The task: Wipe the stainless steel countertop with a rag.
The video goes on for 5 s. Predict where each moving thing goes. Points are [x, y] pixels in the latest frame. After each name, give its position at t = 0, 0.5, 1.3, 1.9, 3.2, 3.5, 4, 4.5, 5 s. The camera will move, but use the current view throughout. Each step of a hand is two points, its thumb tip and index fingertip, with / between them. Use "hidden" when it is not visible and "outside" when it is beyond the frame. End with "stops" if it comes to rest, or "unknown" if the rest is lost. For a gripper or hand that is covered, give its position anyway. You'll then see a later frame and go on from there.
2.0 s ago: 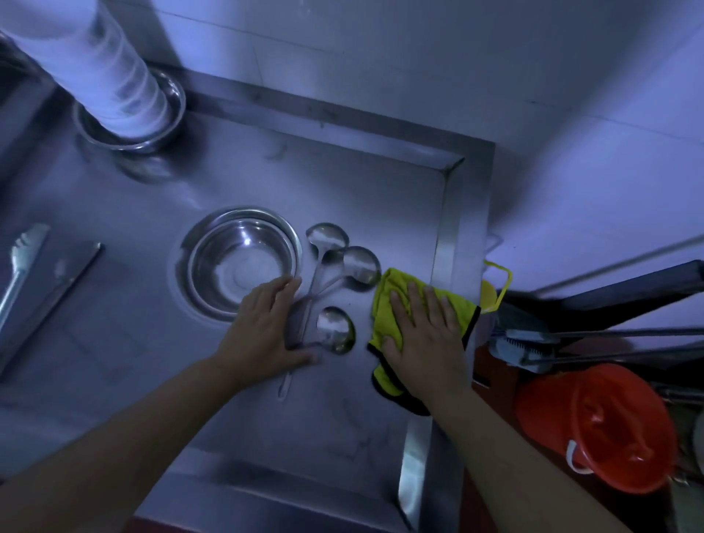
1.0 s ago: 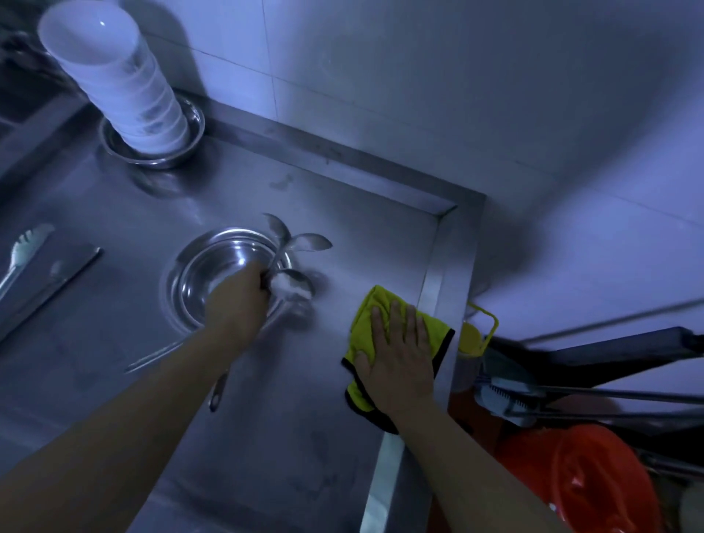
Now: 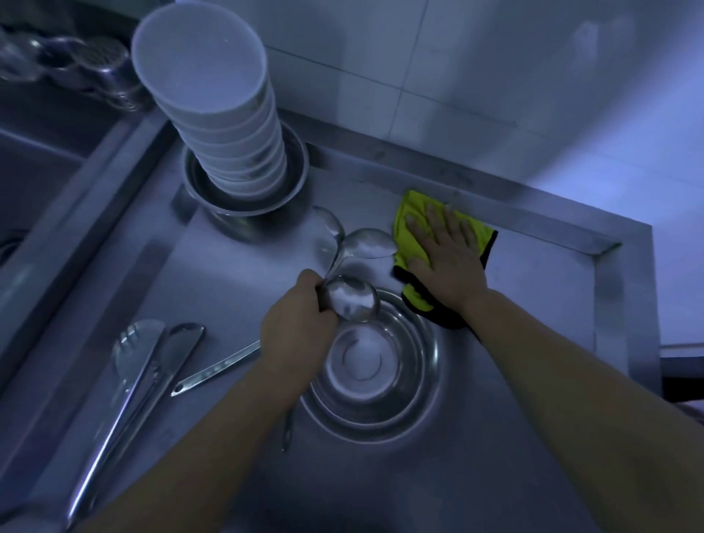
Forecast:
yellow rag with black trim: [442, 253] [459, 311] [384, 454] [384, 497] outside outside outside outside outside
bunch of steel ladles: [319, 299] [218, 348] [189, 362] [204, 365] stops
left hand: [323, 308]/[318, 295] [259, 366]/[224, 357] [205, 449]/[183, 394] outside/[263, 480] outside outside outside outside/[579, 512] outside
right hand: [410, 258]/[411, 218] [425, 329]/[430, 279] [337, 529]/[347, 449] outside/[343, 525] outside outside outside [602, 527]/[593, 495] outside

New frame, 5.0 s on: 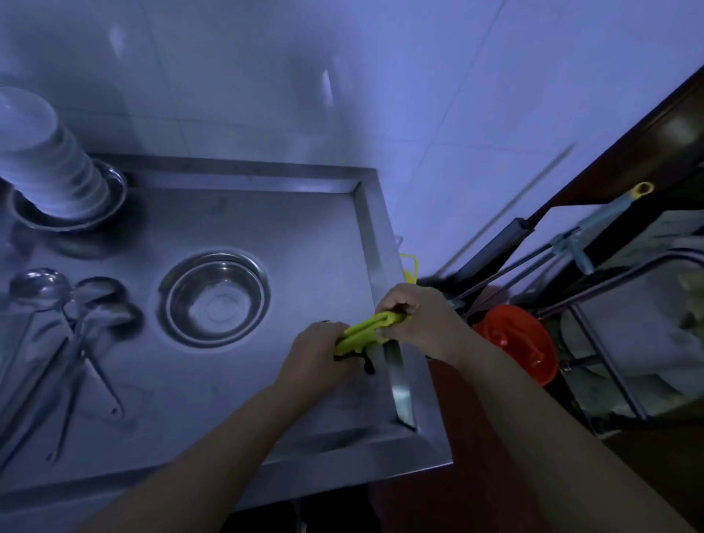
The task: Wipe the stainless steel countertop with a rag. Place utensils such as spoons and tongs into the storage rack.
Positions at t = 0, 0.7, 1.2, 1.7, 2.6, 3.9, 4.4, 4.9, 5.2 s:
yellow rag with black trim: [368, 333] [372, 366] [358, 436] [368, 423] [368, 423] hidden hidden hidden hidden
bunch of steel ladles: [75, 335] [75, 335] [75, 335] [75, 335] [79, 341] outside outside hidden hidden
steel serving tongs: [20, 368] [20, 368] [20, 368] [20, 368] [36, 369] outside outside hidden hidden
left hand: [358, 363]/[349, 353] [315, 417]/[336, 393] [287, 499]/[307, 480] outside outside outside unknown
right hand: [379, 337]/[378, 321] [433, 414]/[428, 403] [430, 469]/[400, 455] [179, 425]/[158, 430] [24, 355]/[62, 351] outside outside unknown

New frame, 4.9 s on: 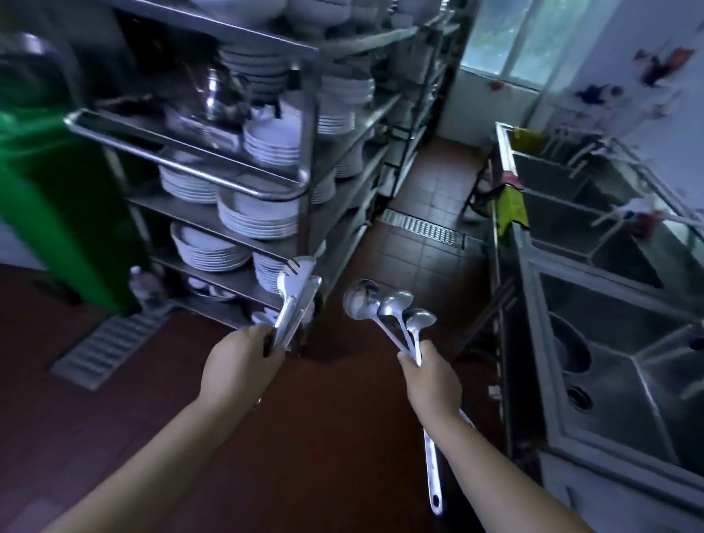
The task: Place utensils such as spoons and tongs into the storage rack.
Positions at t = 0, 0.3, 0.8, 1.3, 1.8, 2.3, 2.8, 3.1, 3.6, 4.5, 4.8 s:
bunch of steel ladles: [409, 346] [262, 300] [160, 211] [124, 107] [137, 87] [145, 93] [137, 80] [137, 92] [139, 95] [113, 67] [113, 67]
steel serving tongs: [286, 319] [125, 293] [53, 226] [22, 122] [28, 89] [49, 89] [53, 93] [58, 92] [78, 86] [116, 75] [140, 77]
left hand: [276, 344]/[262, 357] [110, 318]/[93, 328] [37, 243]/[25, 250] [10, 133]/[7, 138] [16, 104]/[11, 96] [37, 101]/[31, 94] [43, 110]/[36, 97] [46, 109]/[40, 97] [66, 104]/[60, 93] [104, 88]/[98, 86] [127, 89]/[124, 88]
right hand: [402, 352]/[418, 368] [263, 307]/[275, 315] [169, 224]/[179, 228] [135, 124]/[145, 128] [147, 100]/[158, 103] [153, 101]/[164, 107] [144, 88]/[157, 89] [144, 106]/[156, 107] [149, 108]/[157, 106] [136, 79]/[135, 78] [142, 75]/[136, 73]

